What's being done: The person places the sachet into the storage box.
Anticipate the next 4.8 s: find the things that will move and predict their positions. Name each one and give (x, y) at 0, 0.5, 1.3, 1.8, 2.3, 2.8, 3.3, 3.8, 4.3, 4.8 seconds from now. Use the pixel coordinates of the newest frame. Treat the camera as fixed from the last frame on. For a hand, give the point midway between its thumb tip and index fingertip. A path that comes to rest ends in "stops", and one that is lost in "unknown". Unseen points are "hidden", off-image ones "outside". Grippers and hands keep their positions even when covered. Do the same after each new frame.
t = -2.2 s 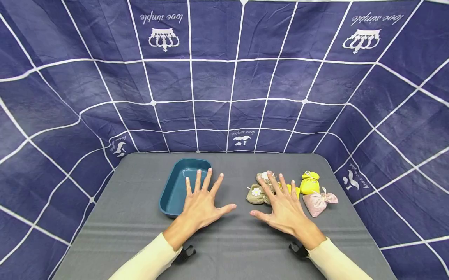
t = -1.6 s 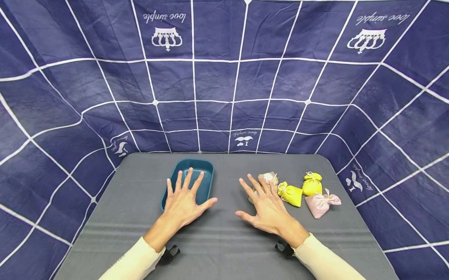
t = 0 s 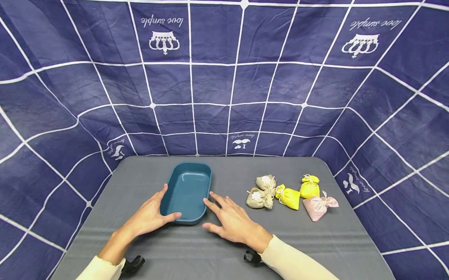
teal plastic storage box: (187, 192) (188, 192) (197, 192) (211, 195) (216, 194) (223, 194) (222, 194) stops
left hand: (169, 201) (170, 205) (179, 207) (191, 207) (197, 208) (204, 207) stops
right hand: (200, 214) (202, 213) (211, 214) (224, 215) (229, 214) (237, 211) (249, 201) stops

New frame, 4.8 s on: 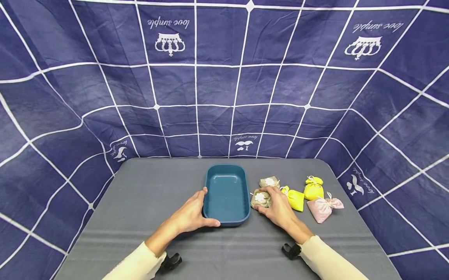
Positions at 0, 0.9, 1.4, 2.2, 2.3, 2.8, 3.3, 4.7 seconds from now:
beige sachet with white flower: (262, 200) (267, 192) (262, 179) (243, 167) (241, 167) (229, 168) (220, 170) (216, 180)
right hand: (256, 201) (262, 190) (258, 179) (239, 168) (237, 167) (224, 168) (215, 173) (232, 175)

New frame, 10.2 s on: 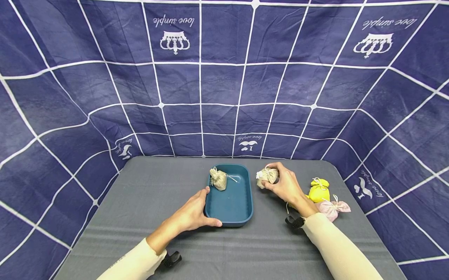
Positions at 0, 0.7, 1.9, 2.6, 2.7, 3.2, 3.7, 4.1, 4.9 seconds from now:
beige sachet with white flower: (267, 177) (258, 172) (239, 170) (234, 178) stops
right hand: (265, 176) (256, 171) (234, 169) (228, 173) (227, 173) (232, 174) (242, 177) (251, 180) (277, 193)

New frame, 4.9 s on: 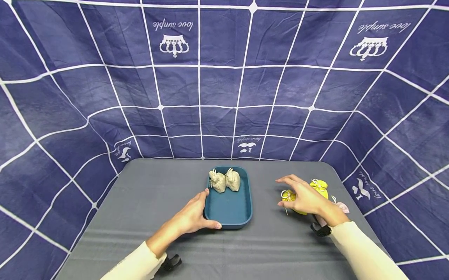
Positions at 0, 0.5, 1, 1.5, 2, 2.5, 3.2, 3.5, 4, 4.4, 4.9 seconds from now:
yellow drawstring sachet: (291, 198) (292, 199) (293, 201) (293, 200) (294, 200) (291, 200) (285, 196) (283, 195) (279, 190) (273, 188) (259, 184)
right hand: (276, 194) (283, 201) (286, 204) (288, 206) (289, 205) (287, 202) (281, 197) (279, 195) (275, 190) (268, 187) (253, 183)

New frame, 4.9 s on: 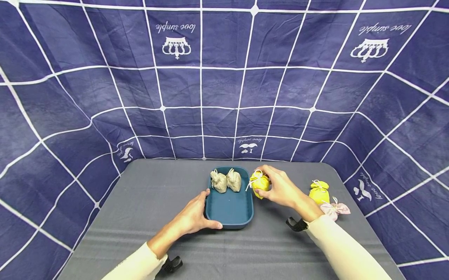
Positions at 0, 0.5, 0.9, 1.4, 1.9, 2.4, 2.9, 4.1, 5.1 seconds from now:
yellow drawstring sachet: (260, 184) (251, 182) (244, 182) (236, 183) (227, 186) (220, 189) (219, 195) stops
right hand: (254, 183) (244, 182) (237, 181) (228, 182) (220, 185) (214, 188) (211, 192) (242, 183) (286, 181)

